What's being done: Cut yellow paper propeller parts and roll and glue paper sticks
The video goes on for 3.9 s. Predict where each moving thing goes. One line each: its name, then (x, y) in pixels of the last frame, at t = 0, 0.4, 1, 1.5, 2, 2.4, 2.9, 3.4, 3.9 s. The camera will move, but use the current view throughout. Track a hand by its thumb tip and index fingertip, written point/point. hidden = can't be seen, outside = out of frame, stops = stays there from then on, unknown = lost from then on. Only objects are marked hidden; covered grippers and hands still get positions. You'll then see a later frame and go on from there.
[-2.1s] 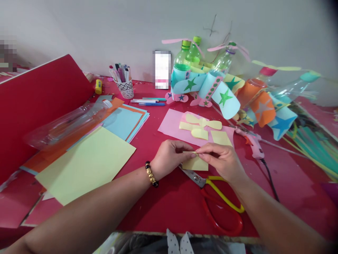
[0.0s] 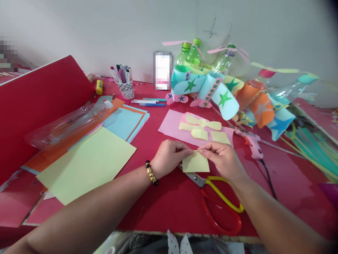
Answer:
small yellow paper square: (195, 162) (196, 158) (203, 144) (207, 143) (188, 140) (185, 144) (187, 143) (188, 145) (187, 146)
scissors with red and yellow handles: (212, 193) (212, 193) (217, 194) (174, 184) (131, 164) (104, 151) stops
left hand: (194, 151)/(193, 156) (187, 146)/(189, 151) (218, 207)/(220, 191) (187, 190)/(181, 191) unknown
right hand: (201, 150)/(198, 151) (203, 147)/(201, 149) (212, 139)/(211, 138) (217, 139)/(215, 135) (196, 136)/(195, 135) (190, 135)/(189, 135) (193, 134)/(191, 134) (192, 136)/(191, 137) (191, 137)/(189, 137)

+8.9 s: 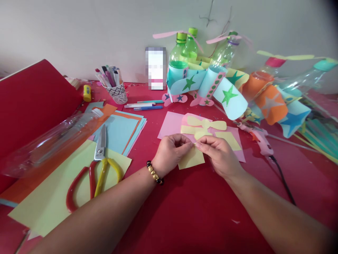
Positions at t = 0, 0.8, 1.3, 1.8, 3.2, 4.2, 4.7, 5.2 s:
small yellow paper square: (191, 157) (194, 156) (197, 155) (197, 153) (198, 153) (197, 151) (196, 155) (196, 155)
right hand: (198, 144)/(198, 149) (199, 142)/(199, 147) (198, 142)/(198, 146) (200, 141)/(200, 145) (201, 140)/(201, 146) (201, 140)/(200, 146) (197, 144)/(195, 141) (199, 146)/(195, 143)

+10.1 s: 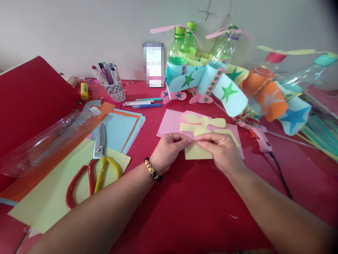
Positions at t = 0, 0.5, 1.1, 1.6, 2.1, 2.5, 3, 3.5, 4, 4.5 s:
right hand: (198, 142)/(196, 138) (198, 142)/(195, 138) (198, 142)/(195, 139) (196, 143)/(193, 139) (197, 143)/(194, 139) (197, 141)/(195, 138) (198, 140)/(196, 140) (198, 140)/(196, 142) (198, 141)/(197, 147) (198, 141)/(197, 146)

